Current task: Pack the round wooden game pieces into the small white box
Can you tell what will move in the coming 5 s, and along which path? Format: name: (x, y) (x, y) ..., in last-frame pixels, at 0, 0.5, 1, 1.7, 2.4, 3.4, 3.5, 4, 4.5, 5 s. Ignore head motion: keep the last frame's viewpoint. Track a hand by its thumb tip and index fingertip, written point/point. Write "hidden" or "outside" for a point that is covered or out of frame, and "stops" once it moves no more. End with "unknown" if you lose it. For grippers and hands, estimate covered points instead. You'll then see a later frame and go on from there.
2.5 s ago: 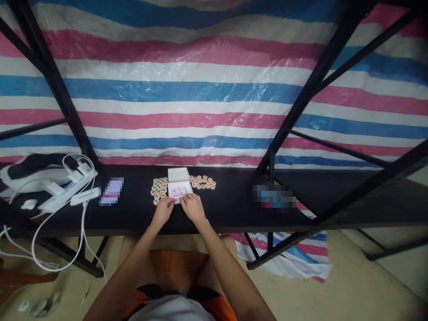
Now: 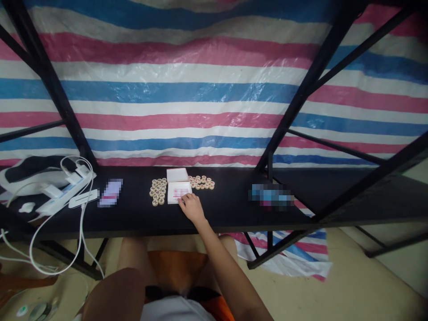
right hand: (180, 200)/(182, 201) (180, 199)/(182, 201) (181, 198)/(182, 200) (181, 204)/(178, 204) (181, 209)/(174, 203) (189, 201)/(185, 197) (189, 201)/(186, 197) (192, 200)/(186, 196) (192, 200)/(186, 197) (188, 201)/(186, 201)

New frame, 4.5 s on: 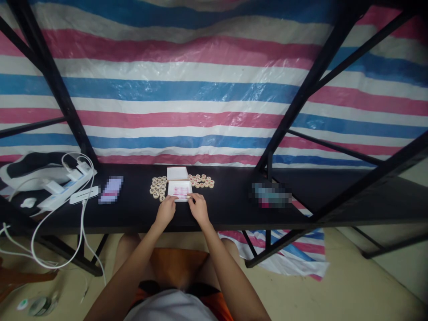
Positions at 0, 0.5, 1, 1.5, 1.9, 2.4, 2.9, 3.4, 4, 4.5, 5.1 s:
round wooden game piece: (162, 198) (162, 198) (162, 198) (162, 198) (162, 199) (161, 199) (177, 195) (182, 198) stops
left hand: (172, 201)/(179, 199) (172, 201)/(178, 199) (172, 201)/(178, 199) (172, 201)/(178, 199) (166, 199)/(169, 194) (162, 203)/(162, 200) (178, 196)/(178, 195) (184, 199)/(184, 200) (161, 199)/(163, 197) (153, 196)/(152, 194) (152, 196)/(152, 194)
right hand: (191, 198)/(186, 195) (188, 199)/(185, 199) (185, 200)/(187, 200) (186, 198)/(187, 196) (194, 197)/(190, 195) (193, 198)/(187, 198) (191, 197)/(188, 196) (192, 197)/(188, 197) (185, 200)/(182, 198) (160, 197)/(161, 194) (159, 195)/(160, 193)

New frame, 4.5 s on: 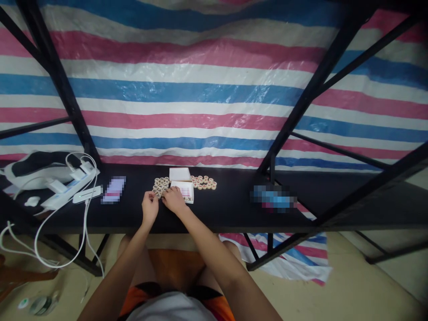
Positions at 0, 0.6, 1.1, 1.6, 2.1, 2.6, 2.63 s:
round wooden game piece: (154, 194) (154, 195) hidden hidden hidden (173, 200) (173, 200)
left hand: (155, 196)/(155, 195) (155, 196)/(155, 194) (166, 202)/(170, 193) (169, 202)/(174, 198) stops
right hand: (162, 198)/(163, 195) (161, 196)/(163, 194) (181, 195)/(181, 196) (177, 199)/(177, 199) stops

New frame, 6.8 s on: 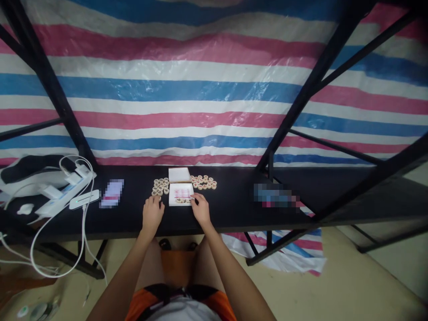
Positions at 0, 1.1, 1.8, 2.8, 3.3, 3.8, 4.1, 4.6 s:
round wooden game piece: (157, 198) hidden hidden hidden (176, 204) stops
left hand: (160, 204)/(159, 199) (175, 203)/(176, 203) (175, 203)/(176, 203) (176, 206)/(177, 204) (166, 199)/(166, 197) (157, 201)/(157, 196) stops
right hand: (193, 201)/(189, 198) (179, 210)/(177, 201) (179, 210)/(176, 201) (181, 210)/(177, 203) (191, 202)/(187, 200) stops

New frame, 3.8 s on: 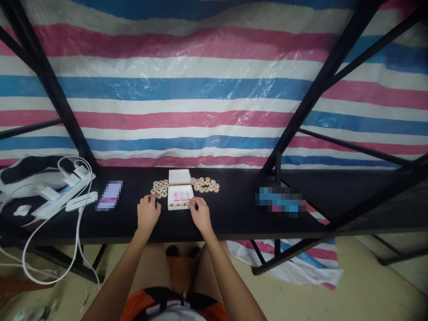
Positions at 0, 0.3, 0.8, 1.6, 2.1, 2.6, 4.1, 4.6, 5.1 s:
round wooden game piece: (158, 195) (158, 195) (158, 197) (166, 199) (171, 200) stops
left hand: (156, 203)/(156, 197) (155, 203)/(154, 199) (157, 201)/(156, 197) (168, 203)/(169, 201) (173, 201)/(174, 202) (173, 202)/(173, 204) (160, 197)/(161, 196) (157, 201)/(157, 196) (158, 200)/(156, 199)

